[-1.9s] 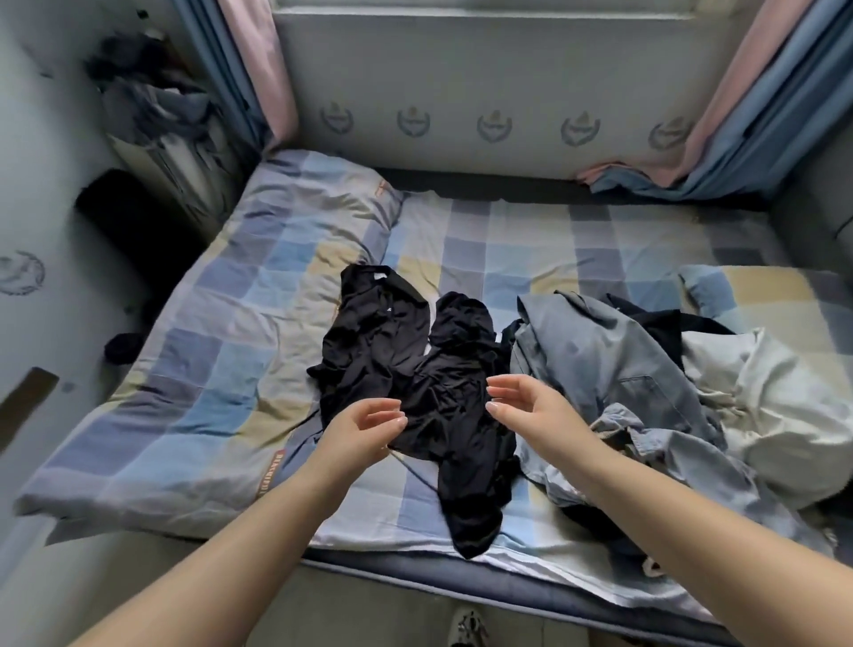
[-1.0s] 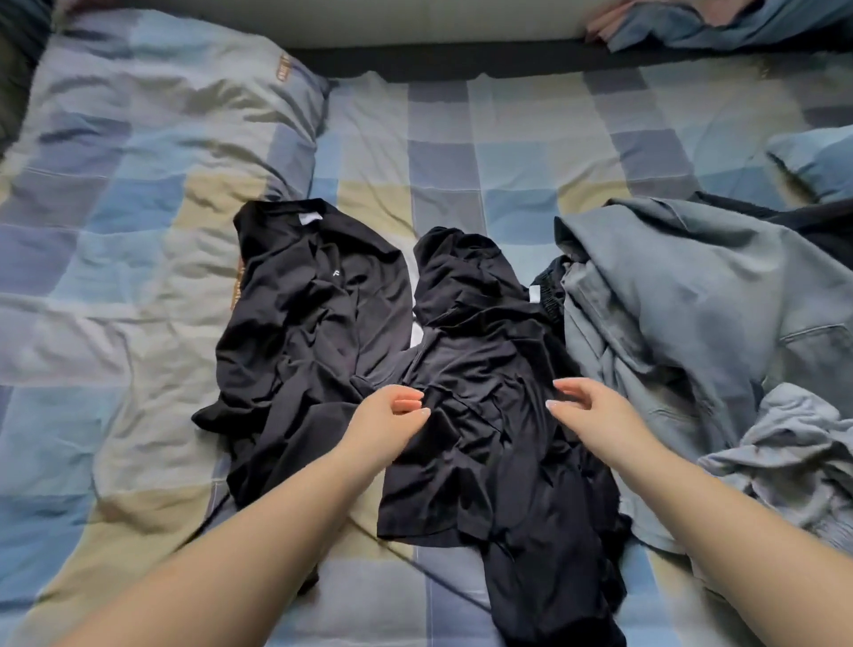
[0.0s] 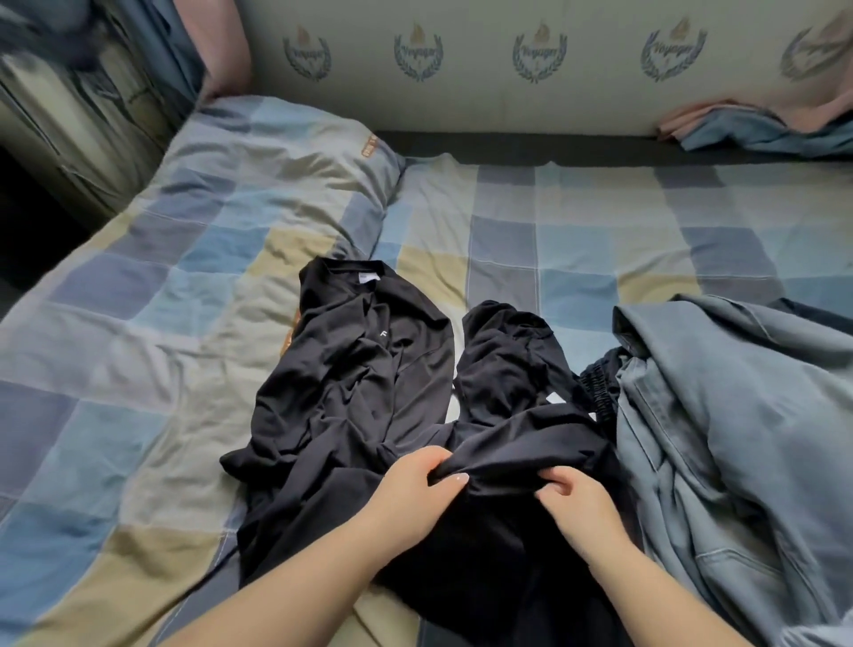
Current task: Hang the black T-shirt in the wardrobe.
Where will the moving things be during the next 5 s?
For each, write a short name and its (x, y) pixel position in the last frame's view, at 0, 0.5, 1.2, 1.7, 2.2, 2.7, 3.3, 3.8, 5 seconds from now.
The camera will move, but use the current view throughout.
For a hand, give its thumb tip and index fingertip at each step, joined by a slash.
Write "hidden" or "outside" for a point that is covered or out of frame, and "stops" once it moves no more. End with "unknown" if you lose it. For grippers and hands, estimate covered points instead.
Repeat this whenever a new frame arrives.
black T-shirt with white label: (500, 527) outside hidden hidden hidden hidden hidden hidden hidden
left hand: (465, 471)/(461, 481) (566, 538)/(561, 563) unknown
right hand: (546, 494)/(538, 475) (582, 494)/(542, 452) unknown

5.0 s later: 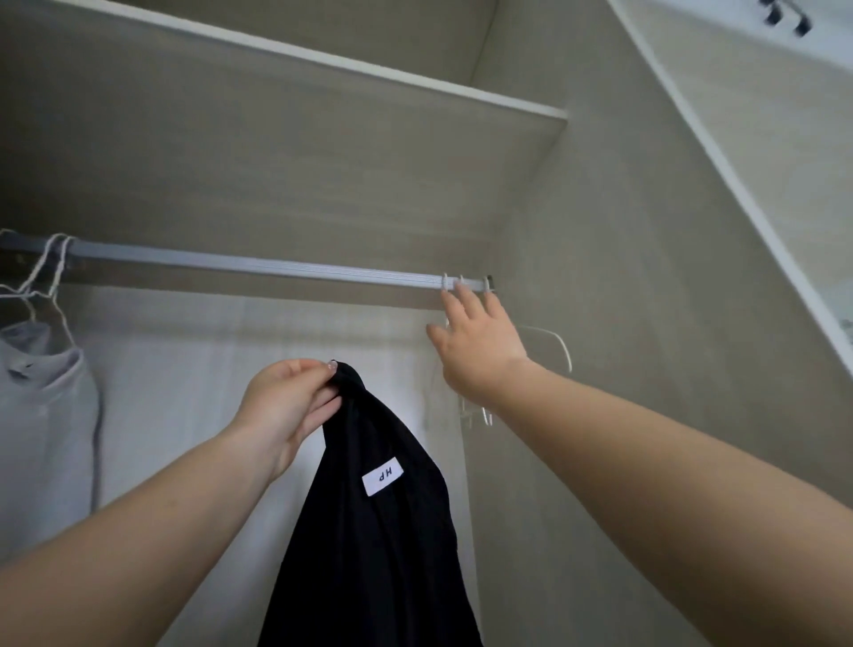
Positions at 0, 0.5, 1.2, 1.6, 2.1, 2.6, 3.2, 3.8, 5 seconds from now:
black T-shirt with white label: (376, 534) (364, 530) outside outside outside outside outside outside outside
white wire hanger: (450, 360) (445, 374) (325, 445) (258, 590) (218, 638) outside outside outside outside
left hand: (333, 366)/(332, 369) (333, 386)/(335, 380) (245, 442)/(251, 448) (36, 604)/(78, 606) outside outside (184, 555)/(127, 609) (63, 598)/(46, 644) outside
right hand: (449, 350)/(432, 320) (493, 352)/(481, 349) (438, 398)/(404, 372) (389, 508)/(360, 485) (378, 555)/(352, 533) (367, 584)/(339, 562) outside outside outside

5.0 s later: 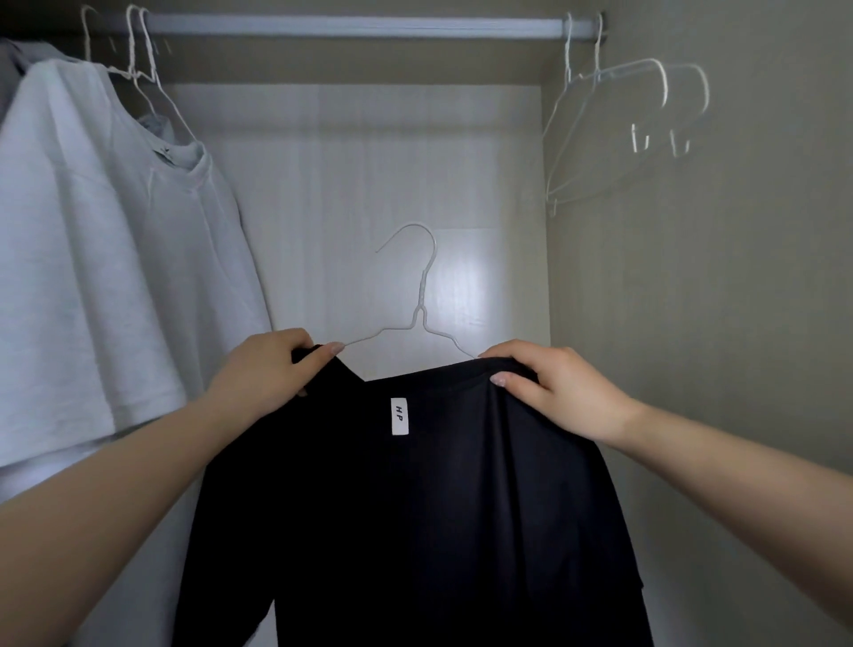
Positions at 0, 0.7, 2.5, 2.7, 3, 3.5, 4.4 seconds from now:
black T-shirt with white label: (420, 507) (407, 506) (150, 256) (173, 280) (173, 291) (220, 385) hidden
white wire hanger: (420, 347) (405, 327) (99, 36) (127, 48) (140, 84) (197, 93) hidden
left hand: (339, 339)/(315, 366) (334, 308)/(309, 340) (139, 65)/(138, 74) (128, 72)/(141, 83) (133, 112)/(76, 68) (75, 271)/(33, 229) unknown
right hand: (494, 374)/(474, 363) (487, 401)/(461, 370) unknown

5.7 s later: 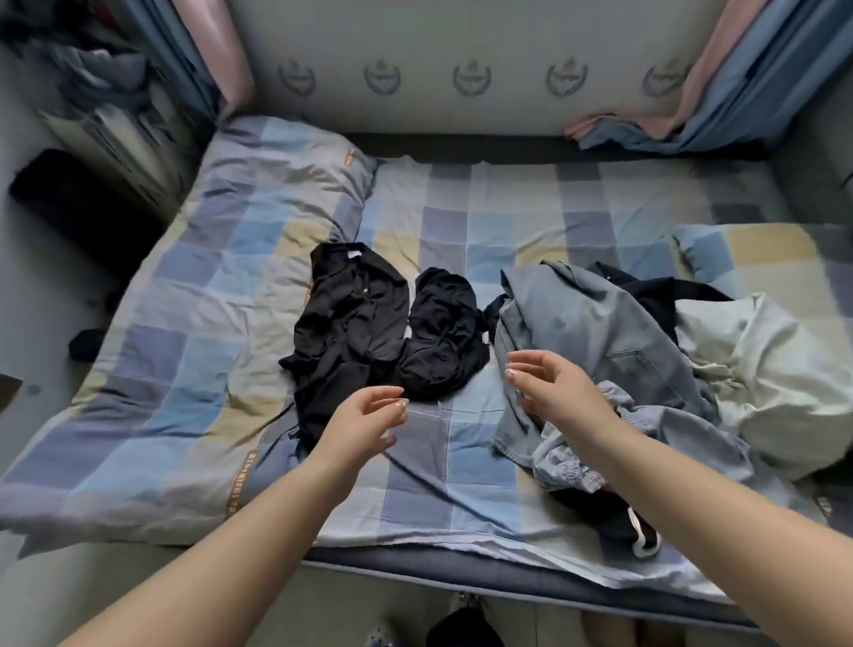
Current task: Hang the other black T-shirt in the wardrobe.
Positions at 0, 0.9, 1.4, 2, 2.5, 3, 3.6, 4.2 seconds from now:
plain black T-shirt: (443, 336) (443, 336) (440, 335) (432, 325) (446, 274) (533, 249) (552, 269) hidden
left hand: (403, 400)/(403, 391) (424, 345)/(424, 332) (426, 331)/(424, 321) (433, 321)/(439, 315) (445, 239)/(424, 244) (425, 137)/(415, 87) (372, 5)/(448, 10) unknown
right hand: (506, 370)/(505, 356) (452, 347)/(459, 341) (425, 338)/(441, 323) (436, 328)/(429, 304) (475, 213)/(466, 207) outside unknown

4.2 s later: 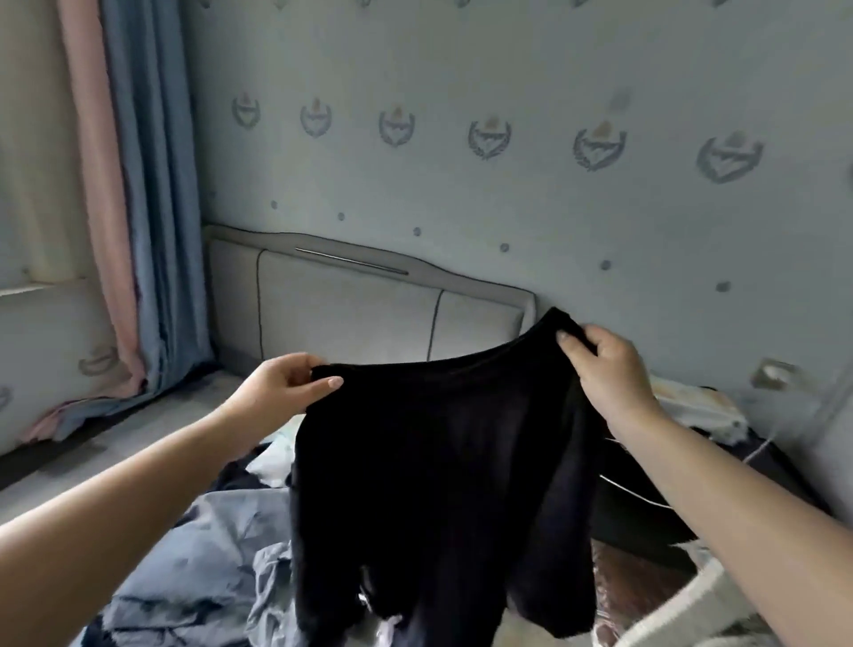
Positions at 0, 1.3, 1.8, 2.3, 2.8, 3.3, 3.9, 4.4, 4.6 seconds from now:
plain black T-shirt: (446, 494) outside hidden hidden hidden hidden hidden outside outside
left hand: (337, 383)/(335, 387) outside unknown

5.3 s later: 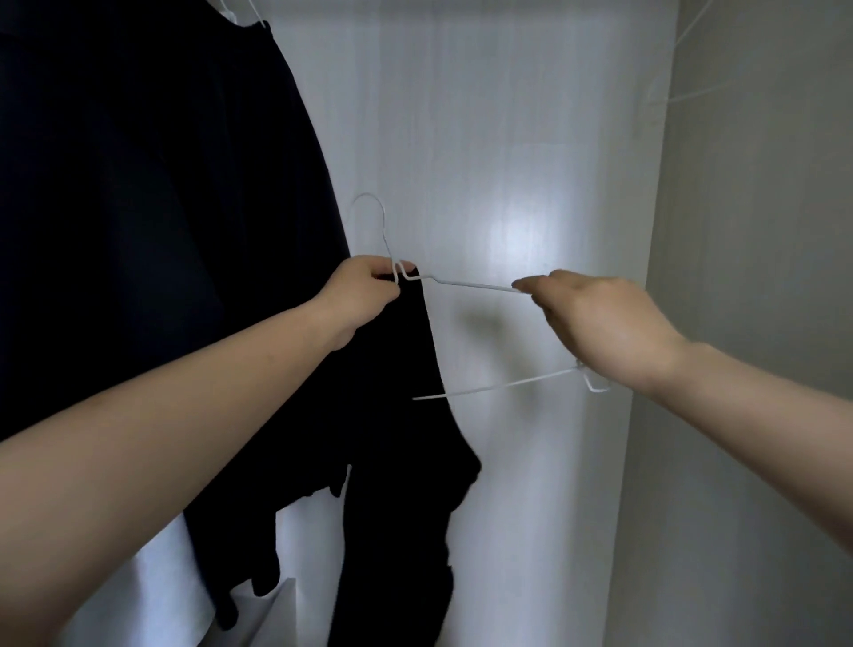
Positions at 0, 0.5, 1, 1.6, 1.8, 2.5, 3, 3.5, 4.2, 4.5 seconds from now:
plain black T-shirt: (393, 467) (437, 478) (434, 476) (491, 517) (513, 517) (487, 505) (474, 480) (398, 372) (252, 149) (233, 150)
white wire hanger: (440, 331) (459, 328) (436, 327) (464, 352) (479, 351) (490, 327) (448, 322) (394, 189) outside outside
left hand: (386, 294)/(415, 269) (429, 248)/(440, 254) (397, 253)/(408, 269) (453, 289)/(457, 310) (476, 293)/(479, 301) (400, 303)/(379, 319) (426, 295)/(425, 285) (358, 182)/(383, 199) outside outside
right hand: (557, 301)/(516, 277) (495, 400)/(470, 365) (534, 465)/(552, 449) (544, 386)/(540, 380) (560, 375)/(542, 374) (598, 373)/(597, 365) (488, 356)/(487, 345) (344, 188)/(351, 219) outside outside

